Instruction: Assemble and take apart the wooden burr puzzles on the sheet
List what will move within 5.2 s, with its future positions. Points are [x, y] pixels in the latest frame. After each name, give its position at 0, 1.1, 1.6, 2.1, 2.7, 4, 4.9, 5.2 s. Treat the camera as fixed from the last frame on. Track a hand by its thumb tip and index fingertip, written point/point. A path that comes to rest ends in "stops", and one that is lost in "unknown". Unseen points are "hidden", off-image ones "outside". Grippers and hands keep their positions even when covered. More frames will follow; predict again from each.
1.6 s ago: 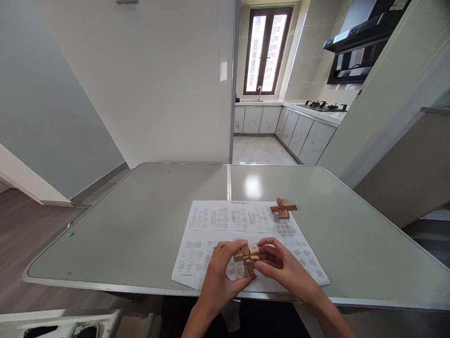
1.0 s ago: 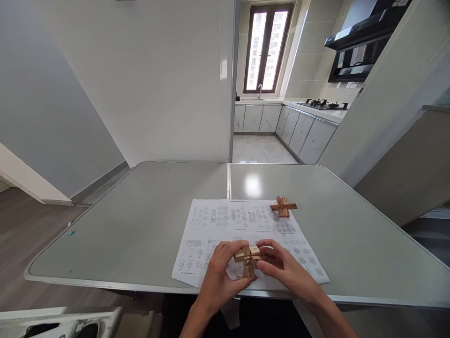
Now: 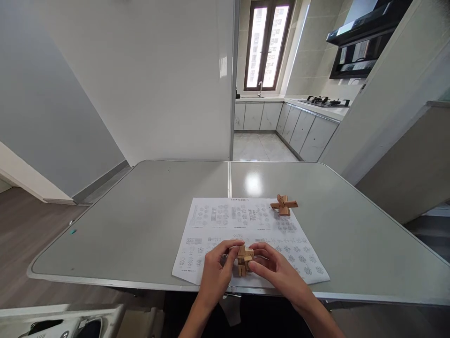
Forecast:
light wooden burr puzzle: [245, 258] [248, 256] [251, 256] [299, 227] stops
left hand: [238, 247]/[245, 242] [259, 278]/[249, 240] [257, 278]/[252, 239] [247, 262]/[248, 250] [246, 259]/[248, 255] [245, 255]/[247, 253] stops
right hand: [251, 261]/[249, 252] [258, 251]/[252, 253] [261, 250]/[255, 258] [306, 226]/[306, 231] [302, 247]/[300, 247] [290, 254]/[288, 257] stops

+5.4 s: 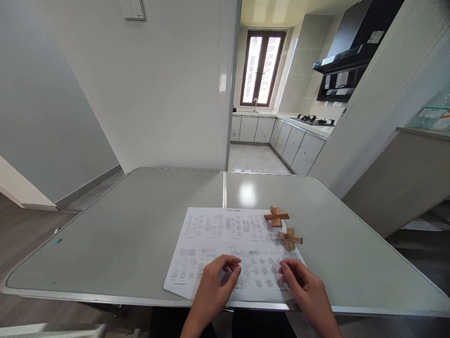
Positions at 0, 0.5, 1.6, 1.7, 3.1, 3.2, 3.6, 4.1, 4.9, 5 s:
brown notched wooden puzzle piece: [276, 222] [276, 222] [276, 222] [276, 222] [276, 222] [276, 222] [276, 222] [276, 222] [250, 270] [250, 275]
brown slotted wooden puzzle piece: [276, 212] [276, 212] [276, 212] [276, 212] [276, 212] [276, 212] [276, 212] [276, 212] [249, 260] [249, 266]
brown notched wooden puzzle piece: [281, 217] [281, 217] [281, 217] [281, 217] [281, 217] [281, 217] [281, 217] [281, 217] [254, 264] [254, 268]
left hand: [240, 266]/[242, 265] [240, 266]/[242, 266] [240, 266]/[242, 265] [240, 266]/[242, 265] [242, 266]/[244, 265] [242, 266]/[244, 265] [240, 266]/[242, 265] [239, 267]/[240, 267] [250, 292]/[232, 242] [254, 302]/[237, 245]
right hand: [283, 266]/[281, 270] [283, 265]/[281, 269] [284, 265]/[281, 269] [284, 265]/[281, 269] [285, 266]/[282, 269] [284, 265]/[282, 269] [286, 263]/[282, 265] [290, 218]/[288, 213] [259, 262]/[255, 265] [258, 269]/[253, 271]

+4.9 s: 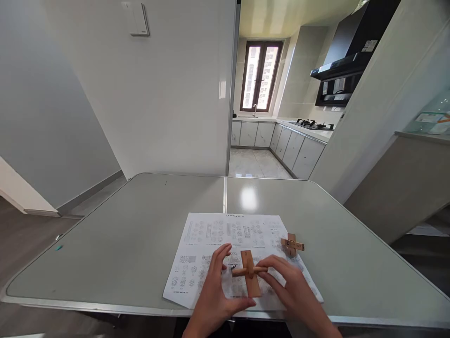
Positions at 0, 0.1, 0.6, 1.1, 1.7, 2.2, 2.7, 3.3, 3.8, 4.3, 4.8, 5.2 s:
brown notched wooden puzzle piece: [251, 277] [251, 282] [249, 285] [250, 287] [252, 279] [204, 235] [198, 232] stops
brown slotted wooden puzzle piece: [250, 267] [250, 272] [249, 274] [251, 275] [243, 286] [248, 277] [248, 276] [251, 274] [246, 272] [255, 284] [248, 283] [249, 283]
brown notched wooden puzzle piece: [255, 270] [255, 275] [244, 278] [243, 279] [237, 280] [240, 277] [240, 276] [243, 277] [247, 277] [262, 282] [258, 282] [258, 286]
left hand: [252, 300]/[233, 247] [255, 311]/[238, 251] [253, 310]/[244, 261] [256, 313]/[246, 261] [256, 307]/[247, 256] [211, 243]/[197, 225] [204, 242]/[190, 225] [255, 290]/[254, 270] [249, 286]/[248, 276] [253, 298]/[260, 284] [249, 277]/[255, 285] [251, 284]/[258, 291]
right hand: [261, 269]/[257, 271] [259, 276]/[255, 278] [258, 278]/[254, 277] [259, 280]/[254, 279] [257, 281]/[251, 282] [256, 279]/[252, 280] [255, 279]/[251, 279] [256, 279]/[253, 282] [260, 278]/[255, 280] [263, 283]/[259, 286] [264, 281]/[261, 285] [262, 285]/[261, 288]

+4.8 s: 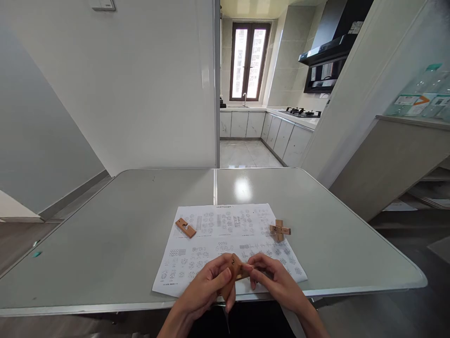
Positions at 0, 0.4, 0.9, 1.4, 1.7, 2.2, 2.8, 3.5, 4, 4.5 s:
brown slotted wooden puzzle piece: [233, 273] [234, 273] [207, 261] [170, 243] [170, 246] [180, 242] stops
brown notched wooden puzzle piece: [243, 271] [243, 275] [238, 271] [235, 275] [235, 275] [234, 274] [236, 278] [173, 259] [175, 251] [174, 253]
left hand: [233, 268]/[240, 274] [235, 274]/[243, 280] [210, 253]/[221, 248] [178, 244]/[177, 232] [182, 244]/[177, 233] [188, 251]/[183, 239] [231, 293]/[232, 296] [172, 248]/[167, 261] [175, 244]/[162, 260] [168, 249]/[159, 265]

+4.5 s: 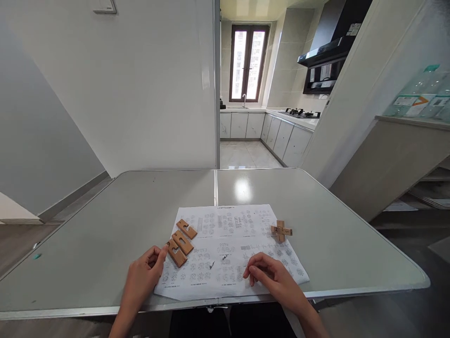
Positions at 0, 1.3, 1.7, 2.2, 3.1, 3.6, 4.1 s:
light wooden burr puzzle: [281, 231] [280, 233] [276, 230] [259, 231] [244, 269] stops
left hand: [169, 249]/[160, 266] [168, 252]/[161, 268] [169, 252]/[161, 267] [167, 251]/[161, 266] [257, 295]/[248, 254] [257, 290]/[247, 268] [257, 289]/[246, 267]
right hand: [251, 266]/[248, 273] [272, 244]/[280, 225] [272, 244]/[277, 227] [260, 251]/[258, 242] [256, 271]/[256, 268] [253, 268]/[252, 271] [253, 268]/[252, 272]

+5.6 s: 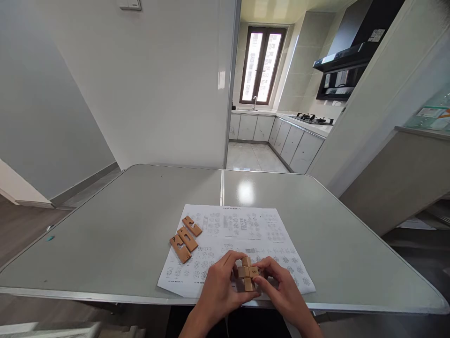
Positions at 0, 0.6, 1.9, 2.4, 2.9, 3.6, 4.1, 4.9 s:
left hand: [258, 295]/[249, 265] [259, 296]/[250, 269] [257, 289]/[249, 254] [253, 286]/[256, 259] [250, 287]/[255, 259] [251, 287]/[254, 258] [254, 288]/[255, 259] [257, 286]/[254, 260]
right hand: [255, 275]/[254, 275] [259, 274]/[253, 272] [257, 278]/[255, 256] [252, 281]/[249, 258] [250, 281]/[247, 260] [252, 281]/[246, 259] [253, 282]/[246, 259] [256, 277]/[255, 270]

